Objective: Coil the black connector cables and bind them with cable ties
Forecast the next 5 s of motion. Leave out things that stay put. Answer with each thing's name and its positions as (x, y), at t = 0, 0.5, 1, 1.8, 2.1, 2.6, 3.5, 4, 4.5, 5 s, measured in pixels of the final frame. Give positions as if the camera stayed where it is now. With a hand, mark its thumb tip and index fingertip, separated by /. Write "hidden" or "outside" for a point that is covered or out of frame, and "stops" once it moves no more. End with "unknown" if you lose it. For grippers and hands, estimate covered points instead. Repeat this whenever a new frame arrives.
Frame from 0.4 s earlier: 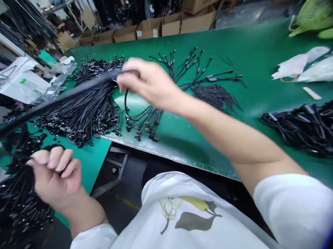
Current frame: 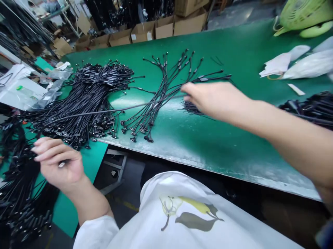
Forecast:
black connector cable: (112, 111) (187, 128) (201, 135) (199, 128) (204, 134) (212, 149) (216, 144) (200, 157) (196, 135) (206, 136)
black twist tie: hidden hidden hidden hidden hidden hidden hidden hidden (237, 106) (212, 137)
left hand: (47, 148)/(43, 142) (159, 129)/(167, 137) (200, 143)/(199, 148) (190, 128)/(194, 142) (205, 141)/(201, 147) (215, 148)/(215, 157) (218, 148)/(214, 156) (203, 157)/(201, 161) (196, 139)/(193, 147) (208, 138)/(207, 138)
right hand: (184, 102)/(183, 100) (219, 126)/(219, 130) (206, 146)/(208, 151) (215, 121)/(210, 129) (220, 123)/(206, 127) (209, 117)/(200, 122) (225, 117)/(221, 126) (203, 157)/(204, 159) (234, 112)/(240, 115) (217, 140)/(213, 139)

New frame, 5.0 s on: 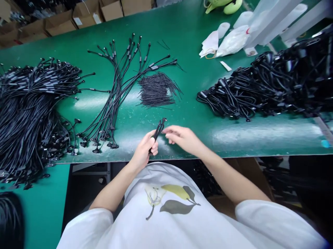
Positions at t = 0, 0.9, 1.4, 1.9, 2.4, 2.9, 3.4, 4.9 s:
black connector cable: (157, 134) (159, 141) (158, 141) (154, 138) (146, 153) (156, 149) (172, 143) (167, 139)
black twist tie: (164, 131) hidden hidden (152, 140) (146, 153) (156, 147) (167, 145) hidden
left hand: (156, 137)/(159, 134) (156, 144)/(153, 134) (155, 147)/(159, 137) (150, 145)/(159, 142) (148, 151)/(156, 152) (155, 142)/(167, 145) (165, 147)/(168, 140) (164, 144)/(166, 133)
right hand: (168, 133)/(166, 133) (158, 148)/(157, 146) (157, 147)/(160, 148) (152, 140)/(157, 142) (148, 154)/(153, 159) (159, 148)/(161, 155) (173, 143)/(173, 151) (164, 144)/(167, 136)

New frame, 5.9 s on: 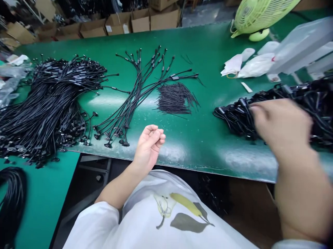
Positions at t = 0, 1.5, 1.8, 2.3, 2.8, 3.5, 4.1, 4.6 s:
black twist tie: hidden hidden (177, 139) (169, 145) (170, 143) (170, 141) (168, 140) (172, 142)
left hand: (161, 132)/(155, 129) (171, 142)/(175, 144) (172, 142)/(170, 133) (165, 142)/(154, 138) (165, 141)/(155, 137) stops

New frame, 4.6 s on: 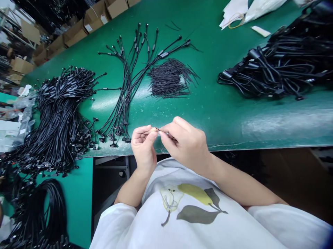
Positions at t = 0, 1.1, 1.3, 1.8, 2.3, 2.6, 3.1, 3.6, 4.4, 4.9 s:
black twist tie: (162, 131) (160, 136) (157, 135) (159, 134) (160, 132) (161, 131) (160, 131) (162, 131) stops
left hand: (157, 131)/(148, 128) (150, 130)/(144, 126) (151, 131)/(145, 128) (155, 133)/(147, 131) (160, 134)/(150, 133) (160, 134)/(150, 132) (160, 133)/(151, 129) (160, 133)/(150, 131) (161, 134)/(152, 133) (163, 131)/(155, 128)

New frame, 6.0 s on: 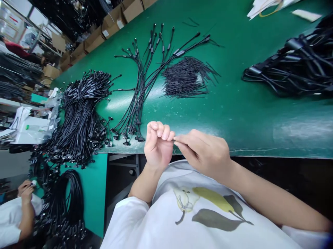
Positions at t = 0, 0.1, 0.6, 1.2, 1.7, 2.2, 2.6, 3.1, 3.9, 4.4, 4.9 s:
black twist tie: (174, 140) (173, 140) (175, 137) (179, 134) stops
left hand: (156, 127)/(156, 131) (156, 127)/(157, 131) (167, 131)/(159, 127) (173, 132)/(161, 127) (175, 132)/(162, 126) (175, 131)/(162, 126) (178, 131)/(163, 128) (178, 133)/(164, 128) (177, 133)/(163, 130) (178, 134)/(164, 129) (178, 134)/(167, 127)
right hand: (178, 141)/(176, 140) (176, 141)/(175, 141) (178, 138)/(175, 139) (181, 134)/(179, 138) (181, 134)/(180, 140) (183, 132)/(181, 137) (183, 132)/(184, 139) (184, 132)/(183, 139) stops

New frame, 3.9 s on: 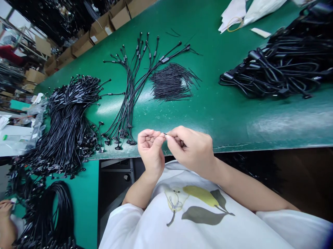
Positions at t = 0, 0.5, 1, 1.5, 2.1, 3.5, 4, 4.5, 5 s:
left hand: (164, 135)/(151, 132) (164, 136)/(152, 132) (164, 136)/(154, 130) (152, 135)/(149, 136) (156, 136)/(154, 138) (163, 137)/(161, 140) stops

